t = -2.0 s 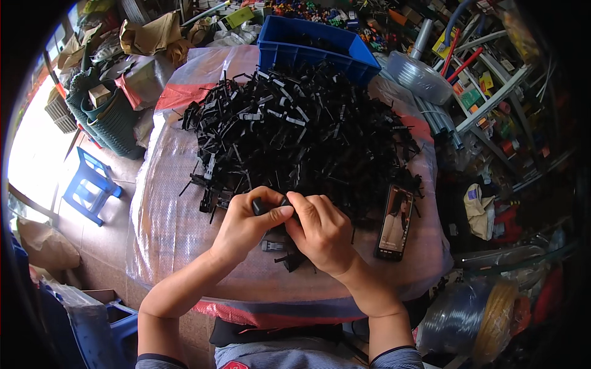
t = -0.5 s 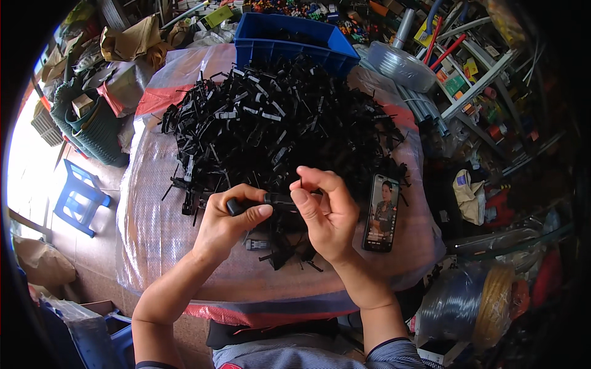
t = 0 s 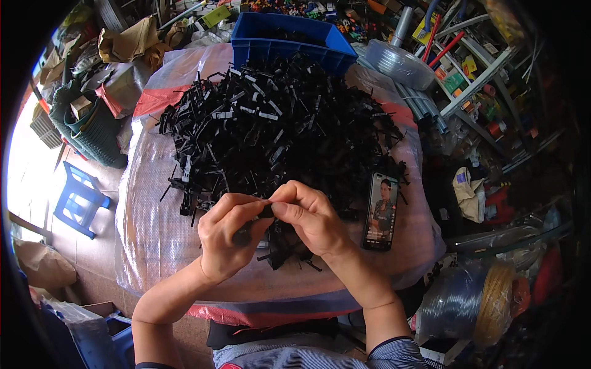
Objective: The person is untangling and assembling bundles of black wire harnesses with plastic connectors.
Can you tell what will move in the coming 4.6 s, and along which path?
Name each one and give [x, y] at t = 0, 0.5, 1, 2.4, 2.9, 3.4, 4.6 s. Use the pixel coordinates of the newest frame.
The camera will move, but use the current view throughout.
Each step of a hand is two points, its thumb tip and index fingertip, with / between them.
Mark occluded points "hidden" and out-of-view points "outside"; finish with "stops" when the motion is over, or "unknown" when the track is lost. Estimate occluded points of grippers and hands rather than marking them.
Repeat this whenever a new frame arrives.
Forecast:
black plastic connector: [242, 236] [225, 202] [212, 195] [241, 225] [217, 195] [235, 209] hidden
left hand: [268, 218]/[262, 206] [258, 200]/[256, 200] [240, 190]/[225, 192] [268, 214]/[262, 202] [245, 186]/[246, 191] [264, 209]/[256, 206] [244, 54]/[253, 49]
right hand: [278, 203]/[269, 204] [267, 219]/[262, 188] [273, 204]/[271, 163] [272, 203]/[273, 204] [268, 217]/[262, 189] [267, 212]/[266, 193] [304, 185]/[300, 173]

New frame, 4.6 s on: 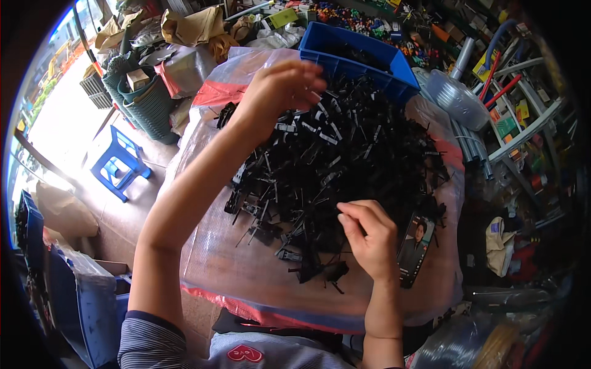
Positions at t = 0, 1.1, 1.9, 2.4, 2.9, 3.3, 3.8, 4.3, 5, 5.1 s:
black plastic connector: hidden [324, 217] [313, 218] [293, 199] [319, 228] [260, 192] hidden hidden hidden hidden
left hand: [310, 75]/[320, 71] [302, 231]/[325, 209] [309, 229]/[312, 212] [294, 202]/[298, 201] [314, 230]/[310, 220] [265, 175]/[257, 177] [297, 214]/[308, 195] [315, 223]/[321, 214] [311, 234]/[315, 216] [313, 237]/[317, 219]
right hand: [346, 214]/[345, 202] [353, 210]/[345, 199] [321, 226]/[322, 218] [308, 235]/[316, 204] [314, 228]/[318, 212] [322, 231]/[312, 215] [309, 246]/[302, 234] [352, 215]/[348, 208] [327, 225]/[324, 219] [331, 225]/[327, 225]

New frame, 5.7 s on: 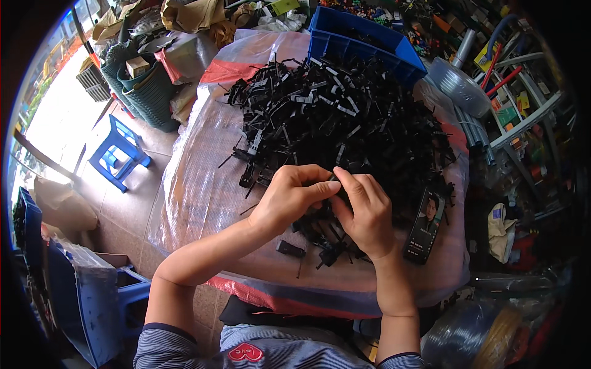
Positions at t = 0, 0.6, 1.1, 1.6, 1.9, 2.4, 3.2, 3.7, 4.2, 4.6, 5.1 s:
black plastic connector: [335, 187] [281, 155] hidden hidden hidden hidden hidden hidden hidden hidden hidden
black plastic connector: hidden hidden [353, 200] [335, 187] [323, 167] [343, 191] hidden hidden hidden hidden hidden
black plastic connector: hidden hidden hidden hidden hidden hidden [332, 178] [349, 183] [338, 186] stops
left hand: [337, 184]/[335, 189] [285, 141]/[291, 130] [354, 215]/[348, 192] [334, 197]/[336, 180] [320, 171]/[320, 166] [340, 193]/[333, 187] [317, 170]/[327, 161] [334, 188]/[335, 182] [334, 193]/[331, 182] [334, 197]/[334, 182] [329, 185]/[327, 184]
right hand: [337, 194]/[340, 169] [308, 211]/[302, 199] [370, 177]/[379, 160] [350, 185]/[344, 181] [334, 202]/[341, 170] [340, 194]/[347, 176] [344, 187]/[348, 176] [366, 171]/[369, 153] [350, 187]/[346, 182] [355, 186]/[344, 184] [335, 198]/[341, 173]

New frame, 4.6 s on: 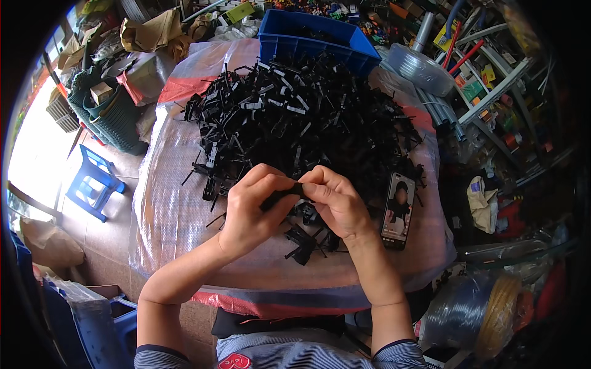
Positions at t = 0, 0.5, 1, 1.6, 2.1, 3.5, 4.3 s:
black plastic connector: [295, 189] [295, 191] [302, 186] [282, 6] hidden hidden hidden
black plastic connector: hidden hidden hidden hidden [309, 163] [278, 172] [292, 189]
left hand: [291, 197]/[288, 183] [285, 187]/[284, 186] [294, 190]/[285, 185] outside [265, 151]/[270, 127] [275, 173]/[273, 171] [292, 192]/[282, 188]
right hand: [310, 183]/[299, 183] [294, 198]/[294, 173] [295, 196]/[300, 172] [282, 255]/[273, 226] [300, 175]/[307, 169] [285, 208]/[288, 171] [293, 191]/[291, 176]

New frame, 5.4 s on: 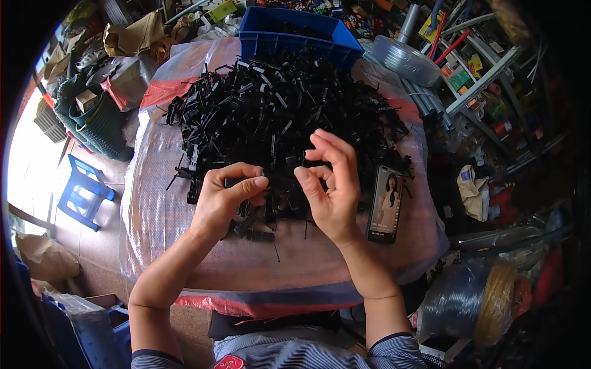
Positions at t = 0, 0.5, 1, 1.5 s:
black plastic connector: [280, 178] [272, 186] [255, 167] [272, 186]
left hand: [267, 181]/[265, 178] [270, 198]/[267, 183] [250, 171]/[251, 167] [271, 189]/[265, 183]
right hand: [299, 171]/[303, 146] [283, 181]/[277, 177] [273, 201]/[270, 165] [275, 193]/[272, 170]

